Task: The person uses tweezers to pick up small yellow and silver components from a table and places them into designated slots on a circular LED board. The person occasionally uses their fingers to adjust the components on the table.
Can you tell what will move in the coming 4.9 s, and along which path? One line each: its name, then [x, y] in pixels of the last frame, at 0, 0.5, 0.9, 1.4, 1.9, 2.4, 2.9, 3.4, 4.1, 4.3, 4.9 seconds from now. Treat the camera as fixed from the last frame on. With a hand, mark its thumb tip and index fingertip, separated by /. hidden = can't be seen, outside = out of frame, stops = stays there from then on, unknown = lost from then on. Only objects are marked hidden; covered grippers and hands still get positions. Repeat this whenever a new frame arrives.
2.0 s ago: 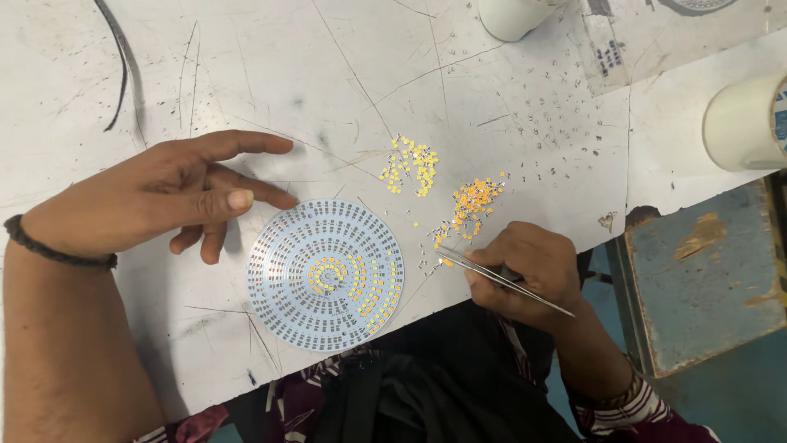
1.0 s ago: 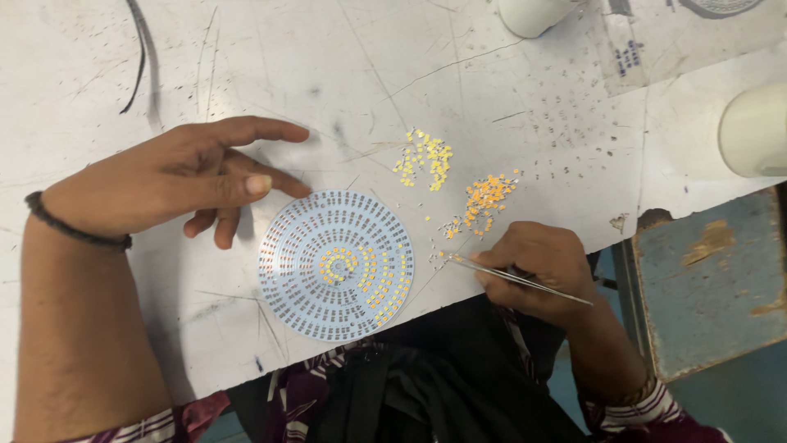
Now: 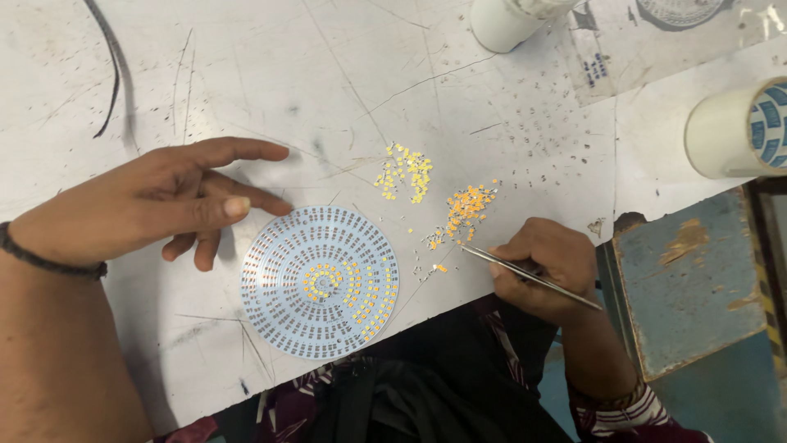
metal tweezers: [531, 277] [531, 273] [530, 273] [477, 301] [465, 297] [539, 270] [542, 269] [534, 268] [471, 303] [473, 304] [508, 291]
round light-blue LED board: [320, 282] [320, 282] [320, 282] [320, 282] [320, 282] [320, 282] [320, 282] [330, 288] stops
left hand: [249, 205]/[283, 154] [253, 207]/[279, 156] [254, 205]/[277, 159] [243, 217]/[281, 162] [243, 215]/[277, 165] [272, 216]/[309, 158] [283, 215]/[315, 160] [277, 219]/[315, 161] [275, 227]/[312, 166] [273, 226]/[313, 167] [280, 219]/[318, 163]
right hand: [493, 261]/[499, 252] [498, 263]/[506, 251] [497, 263]/[504, 250] [443, 303]/[444, 286] [427, 301]/[428, 287] [500, 264]/[505, 250] [506, 260]/[512, 248] [496, 271]/[498, 254] [438, 307]/[434, 297] [440, 308]/[440, 296] [474, 283]/[478, 273]

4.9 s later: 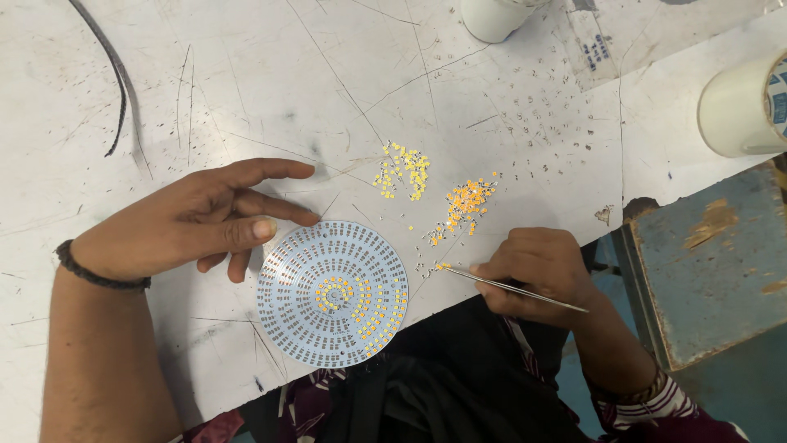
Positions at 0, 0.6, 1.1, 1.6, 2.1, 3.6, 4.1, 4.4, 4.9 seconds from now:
metal tweezers: [514, 289] [518, 289] [520, 290] [522, 292] [516, 290] [532, 277] [510, 281] [516, 273] [513, 271]
right hand: [479, 282]/[482, 272] [484, 281]/[485, 269] [485, 281]/[486, 268] [487, 282]/[491, 273] [478, 280]/[486, 272] [488, 274]/[492, 262] [475, 282]/[476, 264] [478, 269]/[478, 257] [476, 267]/[478, 253]

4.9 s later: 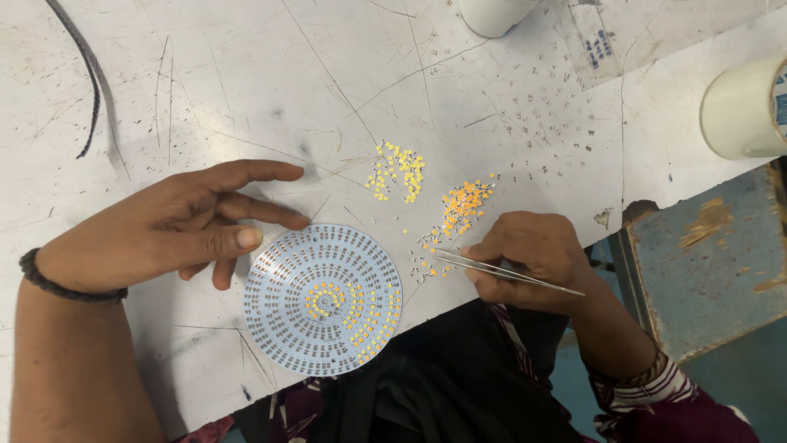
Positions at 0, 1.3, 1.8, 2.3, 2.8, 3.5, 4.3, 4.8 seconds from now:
metal tweezers: [508, 273] [504, 275] [504, 265] [502, 264] [471, 285] [506, 269] [501, 268] [469, 280]
round light-blue LED board: [323, 300] [314, 307] [322, 304] [321, 304] [307, 313] [318, 308] [317, 311] [309, 314]
left hand: [264, 236]/[298, 171] [266, 243]/[299, 173] [272, 241]/[309, 173] [273, 242]/[309, 170] [265, 254]/[306, 180] [277, 246]/[311, 179] [269, 251]/[310, 180] [268, 253]/[307, 181]
right hand: [471, 269]/[473, 254] [453, 279]/[452, 266] [468, 263]/[470, 248] [463, 264]/[466, 251] [440, 298]/[432, 286] [470, 271]/[468, 257] [464, 271]/[462, 257] [434, 293]/[428, 279]

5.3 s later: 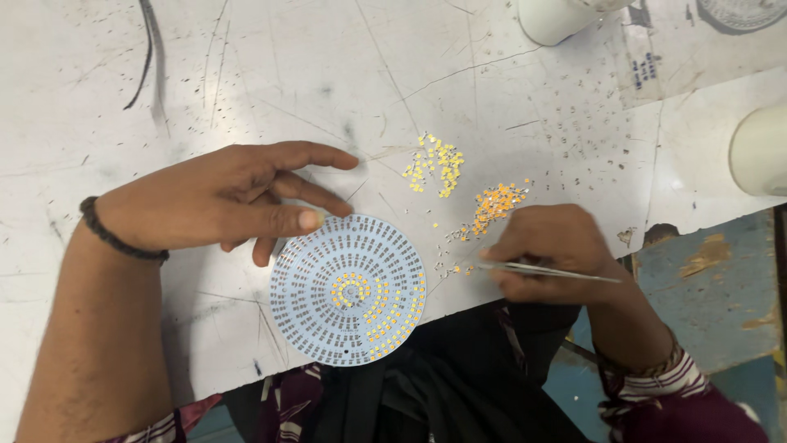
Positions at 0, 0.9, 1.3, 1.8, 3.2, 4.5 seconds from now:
metal tweezers: [546, 271] [543, 264] [547, 273] [544, 264] [550, 291] [552, 286]
right hand: [492, 275]/[490, 256] [504, 262]/[508, 243] [506, 271]/[508, 254] [507, 265]/[507, 245] [507, 285]/[512, 275] [513, 290]/[512, 273]

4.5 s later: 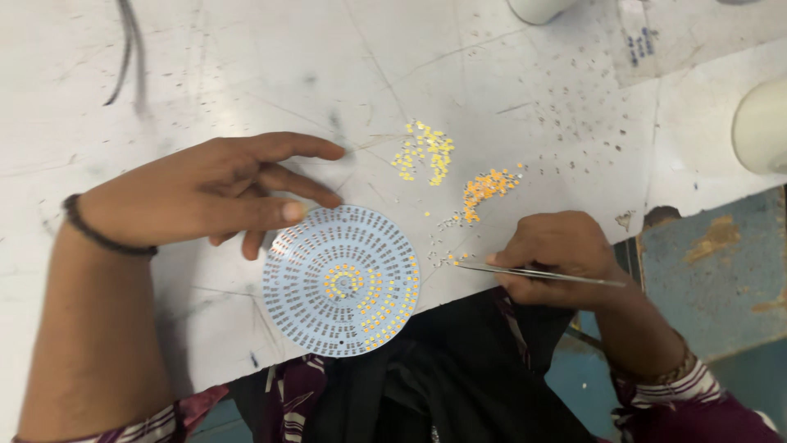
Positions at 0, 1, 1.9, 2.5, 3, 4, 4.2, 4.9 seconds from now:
metal tweezers: [540, 274] [475, 225] [604, 177] [576, 228] [530, 283] [480, 330] [464, 335] [511, 313]
left hand: [299, 216]/[342, 147] [285, 219]/[328, 150] [240, 164]/[255, 115] [109, 141]/[192, 90] [179, 139]/[246, 125] [196, 149]/[161, 204] [203, 144]/[161, 203] [202, 144]/[238, 174]
right hand: [500, 280]/[499, 263] [452, 250]/[438, 235] [596, 164]/[589, 168] [538, 221]/[537, 206] [495, 273]/[498, 258] [446, 312]/[454, 309] [433, 314]/[442, 313] [471, 309]/[474, 292]

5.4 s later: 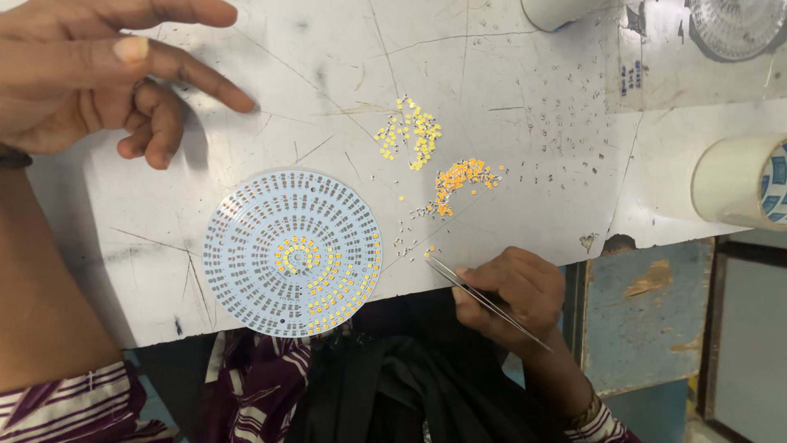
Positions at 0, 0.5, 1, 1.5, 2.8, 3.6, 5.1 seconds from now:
metal tweezers: [489, 303] [482, 301] [429, 305] [445, 311] [497, 286] [453, 268] [539, 234]
left hand: [146, 46]/[229, 16] [138, 45]/[226, 19] [157, 55]/[220, 34] [154, 58]/[220, 29] [163, 56]/[236, 24] [157, 53]/[223, 17] [50, 348]/[114, 255]
right hand: [457, 282]/[469, 277] [448, 279]/[463, 275] [394, 296]/[395, 280] [406, 301]/[412, 287] [464, 268]/[473, 249] [413, 268]/[414, 250] [528, 221]/[520, 232]

